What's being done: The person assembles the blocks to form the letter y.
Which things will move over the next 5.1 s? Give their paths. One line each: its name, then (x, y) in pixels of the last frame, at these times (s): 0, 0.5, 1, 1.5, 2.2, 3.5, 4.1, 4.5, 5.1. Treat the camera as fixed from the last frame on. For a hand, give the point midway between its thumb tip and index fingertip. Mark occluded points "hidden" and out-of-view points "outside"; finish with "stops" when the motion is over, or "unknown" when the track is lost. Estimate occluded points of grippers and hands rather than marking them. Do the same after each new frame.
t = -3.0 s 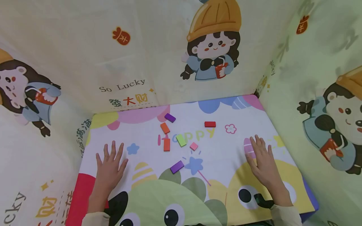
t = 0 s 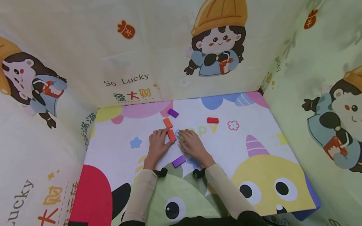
left hand: (170, 135) (168, 129) (169, 128) (169, 128) (169, 128) (173, 133) (177, 137) stops
right hand: (178, 138) (173, 137) (171, 137) (172, 135) (180, 135) (179, 133) (180, 133) (182, 124) (178, 116)

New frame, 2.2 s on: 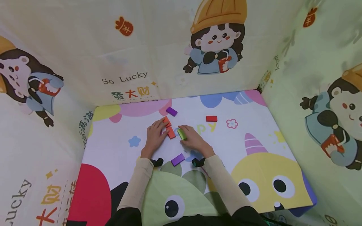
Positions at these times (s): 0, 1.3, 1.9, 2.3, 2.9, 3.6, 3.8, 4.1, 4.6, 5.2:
purple rectangular block: (171, 111) (171, 111) (171, 111) (171, 111) (171, 111) (171, 112) (172, 112) (177, 113) (181, 116) (181, 117)
left hand: (168, 127) (172, 132) (176, 136) stops
right hand: (179, 134) (178, 132) (179, 131) (181, 123) (176, 115) (174, 116) (175, 116) (179, 118) (182, 120) (182, 116)

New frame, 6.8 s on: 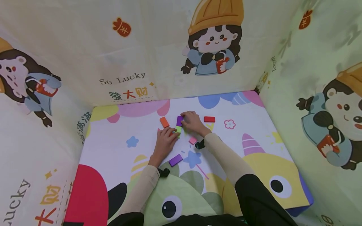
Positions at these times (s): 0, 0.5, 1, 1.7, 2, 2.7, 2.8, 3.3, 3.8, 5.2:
left hand: (178, 137) (179, 137) (179, 137) (178, 137) (177, 136) (162, 122) (163, 122) (166, 124) stops
right hand: (181, 118) (180, 119) (180, 119) (180, 119) (179, 120) (173, 129) (172, 130) (169, 135) stops

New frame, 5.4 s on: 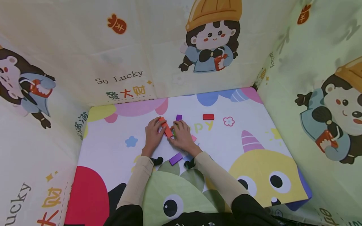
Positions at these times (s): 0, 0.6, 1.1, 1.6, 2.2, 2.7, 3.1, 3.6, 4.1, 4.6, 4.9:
small pink square block: (194, 138) (194, 138) (194, 138) (192, 140) (180, 143) (175, 141) stops
right hand: (169, 135) (176, 135) (188, 137) (192, 142) (181, 145) (176, 143) (174, 142) (175, 141) (176, 141) (175, 141) (177, 138)

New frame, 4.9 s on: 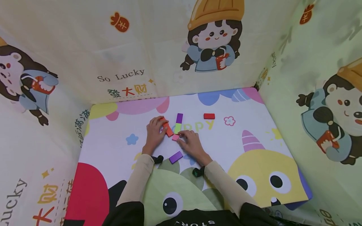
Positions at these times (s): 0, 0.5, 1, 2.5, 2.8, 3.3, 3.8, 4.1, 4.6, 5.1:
left hand: (166, 124) (166, 125) (166, 126) (166, 128) (172, 133) stops
right hand: (178, 137) (183, 123) (180, 118) stops

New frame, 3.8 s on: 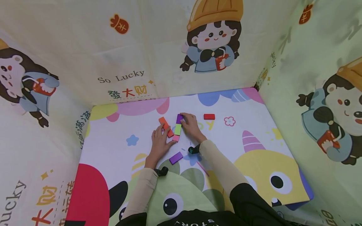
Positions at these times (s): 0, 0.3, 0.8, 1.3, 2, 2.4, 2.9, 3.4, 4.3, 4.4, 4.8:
purple rectangular block: (176, 158) (176, 158) (176, 158) (176, 158) (176, 158) (177, 158) (174, 152) (174, 150) (173, 146) stops
left hand: (172, 135) (172, 135) (172, 135) (172, 134) (176, 158) (176, 159) (173, 154) (173, 151) (172, 148) stops

